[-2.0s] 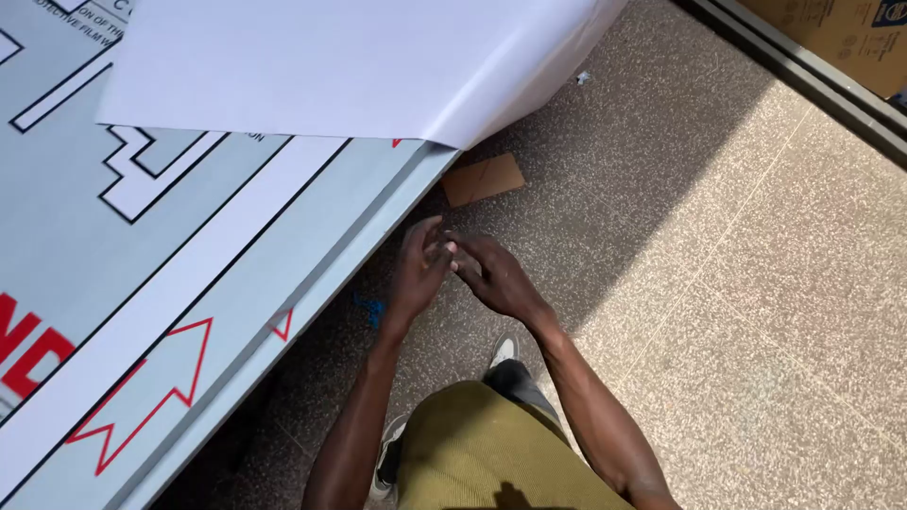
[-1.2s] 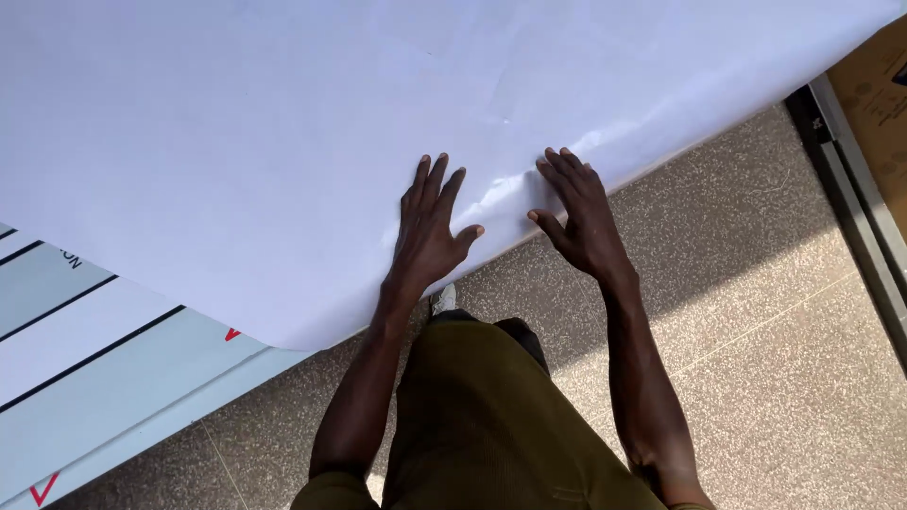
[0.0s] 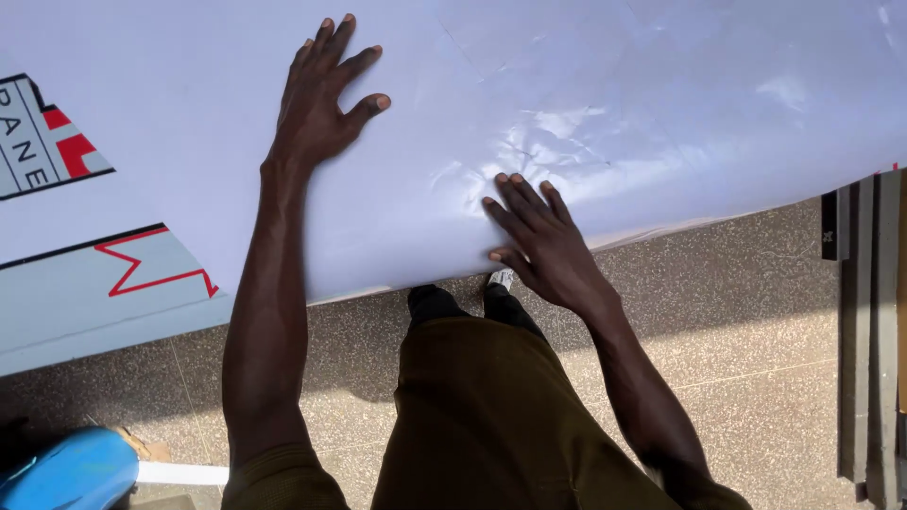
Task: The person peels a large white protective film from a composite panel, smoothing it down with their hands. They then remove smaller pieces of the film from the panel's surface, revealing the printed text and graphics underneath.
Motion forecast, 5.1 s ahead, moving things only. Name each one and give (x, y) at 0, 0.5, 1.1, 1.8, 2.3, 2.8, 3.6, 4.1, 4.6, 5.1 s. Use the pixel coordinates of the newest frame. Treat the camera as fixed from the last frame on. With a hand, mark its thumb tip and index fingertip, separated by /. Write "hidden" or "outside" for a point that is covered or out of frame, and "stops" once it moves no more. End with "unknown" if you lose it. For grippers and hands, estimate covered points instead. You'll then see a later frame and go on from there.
large white film sheet: (482, 113) (423, 123) (399, 119) (390, 148) (401, 124) (384, 133) (379, 149) (388, 118) (388, 94) (383, 88)
left hand: (389, 98)/(378, 50) (172, 141)/(173, 94) (152, 213)/(78, 188) (116, 209)/(119, 170) (108, 226)/(104, 183) (78, 182)/(45, 155) (84, 189)/(47, 162) (104, 232)/(58, 186) (63, 182)/outside outside
right hand: (490, 252)/(484, 198) (309, 156)/(317, 104) (321, 166)/(328, 143) (369, 153)/(361, 133) (255, 195)/(246, 169) (270, 211)/(272, 206) (273, 209)/(260, 216) (199, 187)/(185, 129) (226, 241)/(211, 199) (203, 160)/(194, 101)

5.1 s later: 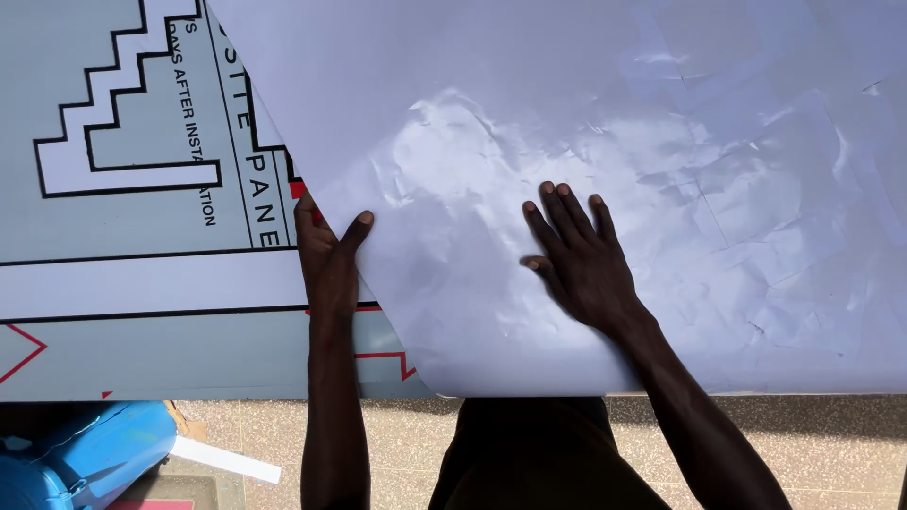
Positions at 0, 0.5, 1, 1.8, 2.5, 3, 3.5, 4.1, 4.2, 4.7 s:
large white film sheet: (609, 184) (599, 201) (655, 213) (683, 192) (652, 174) (677, 163) (749, 107) (798, 184) (776, 211) (717, 267)
left hand: (368, 213)/(326, 181) (399, 307)/(316, 281) (555, 307)/(507, 259) (619, 337)/(609, 291) (583, 324)/(572, 279) (564, 331)/(540, 281) (688, 318)/(668, 262) (648, 281)/(612, 223) (654, 272)/(616, 212) (744, 242)/(713, 197)
right hand: (522, 263)/(525, 206) (574, 327)/(573, 296) (586, 330)/(595, 277) (635, 293)/(662, 249) (627, 303)/(656, 259) (771, 287)/(811, 240) (712, 308)/(717, 277) outside outside (883, 290)/(895, 233)

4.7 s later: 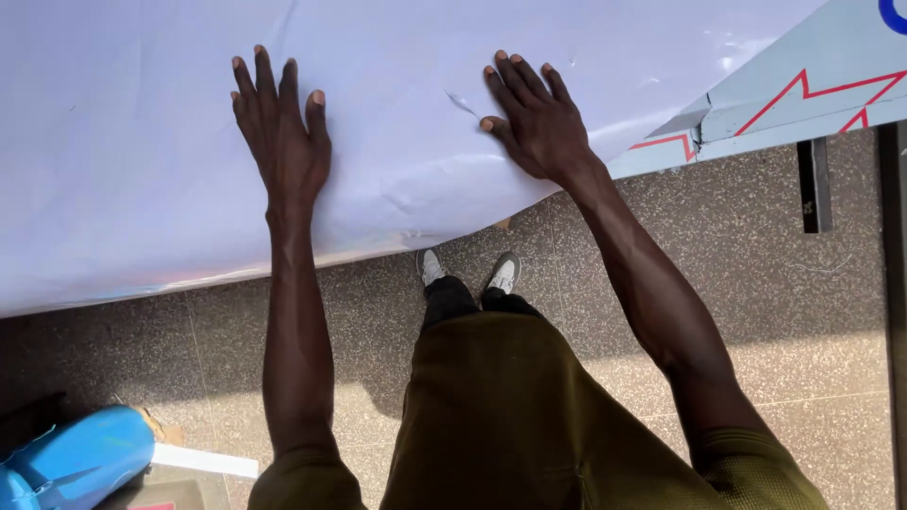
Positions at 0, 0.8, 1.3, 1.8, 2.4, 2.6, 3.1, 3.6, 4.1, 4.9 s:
large white film sheet: (298, 120) (239, 123) (283, 22) (311, 2) (403, 67) (427, 69) (433, 68) (417, 82) (427, 2) outside
left hand: (312, 93)/(292, 62) (307, 106)/(268, 80) (291, 139)/(256, 109) (206, 144)/(183, 119) (272, 184)/(245, 151) (310, 144)/(286, 117) (458, 129)/(424, 87) (463, 143)/(447, 95) (475, 138)/(464, 72) (476, 85)/(459, 24)
right hand: (484, 122)/(488, 69) (491, 63)/(504, 7) (481, 109)/(513, 57) (512, 93)/(524, 36) (529, 137)/(540, 91) (533, 128)/(559, 75) (535, 176)/(543, 151) (566, 158)/(567, 134) (547, 102)/(551, 64) (625, 61)/(647, 20)

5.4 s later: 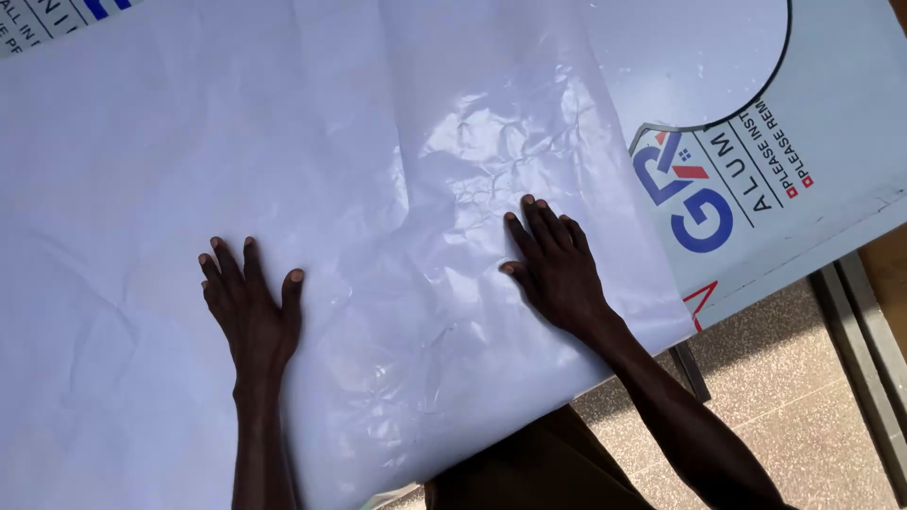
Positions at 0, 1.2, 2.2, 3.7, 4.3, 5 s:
large white film sheet: (283, 248) (216, 325) (181, 308) (183, 330) (175, 347) (174, 355)
left hand: (299, 268)/(249, 242) (221, 380)/(157, 364) (270, 353)/(233, 295) (280, 326)/(267, 291) (275, 314)/(264, 315) (270, 314)/(265, 316)
right hand: (501, 266)/(507, 215) (397, 289)/(391, 235) (310, 342)/(313, 334) (281, 318)/(281, 286) (258, 328)/(258, 315) (270, 326)/(268, 317)

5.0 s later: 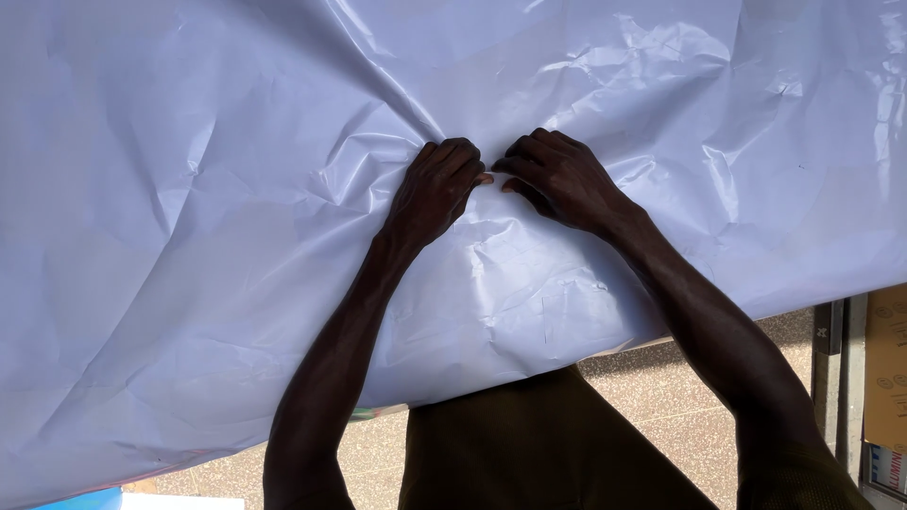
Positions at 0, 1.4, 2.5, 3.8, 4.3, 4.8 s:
large white film sheet: (383, 191) (366, 175) (411, 134) (213, 234) (194, 227) (292, 192)
small white film piece: hidden (499, 90) (490, 106) (270, 273) (192, 328) (185, 355)
left hand: (487, 174)/(475, 176) (490, 187)/(456, 121) (522, 90)/(541, 119) (298, 285)/(309, 265) (199, 336)/(244, 316) (192, 358)/(217, 328)
right hand: (501, 184)/(502, 173) (549, 72)/(534, 75) (551, 162)/(558, 144) (392, 278)/(383, 217) (431, 256)/(405, 206) (499, 243)/(505, 202)

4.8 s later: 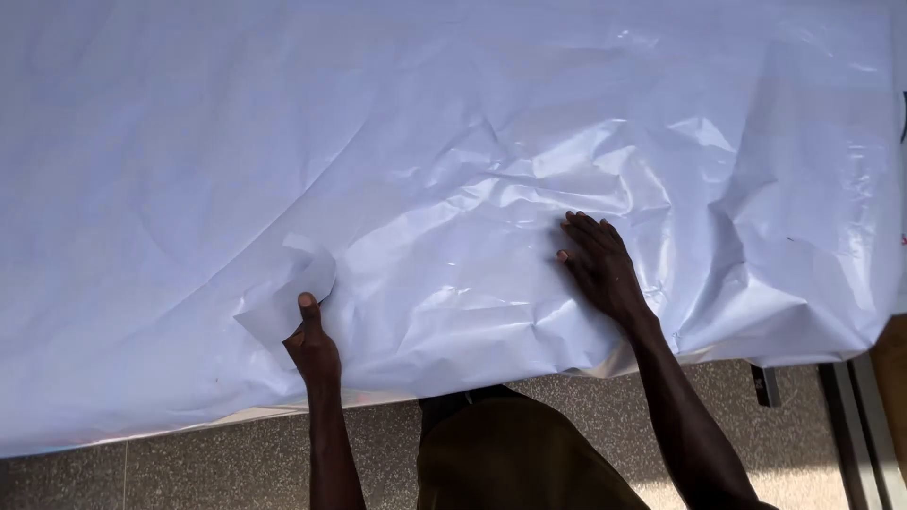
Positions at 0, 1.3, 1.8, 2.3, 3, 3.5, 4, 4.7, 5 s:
large white film sheet: (397, 191) (504, 228) (440, 250) (461, 275) (459, 272) (471, 251) (490, 252) (441, 258) (428, 248)
small white film piece: (286, 290) (497, 333) (529, 326) (510, 358) (567, 282) (514, 284) (452, 320) (366, 297) (355, 287)
left hand: (296, 289)/(314, 279) (535, 329)/(519, 297) (560, 320)/(540, 293) (535, 356)/(514, 334) (590, 291)/(571, 262) (546, 288)/(511, 266) (491, 306)/(440, 296) (395, 321)/(358, 299) (392, 303)/(352, 282)
right hand: (557, 253)/(563, 225) (739, 320)/(746, 339) (712, 328)/(747, 325) (712, 395)/(723, 399) (594, 293)/(608, 258) (685, 250)/(691, 222) (465, 299)/(448, 262) (563, 274)/(576, 237) (427, 281)/(440, 243)

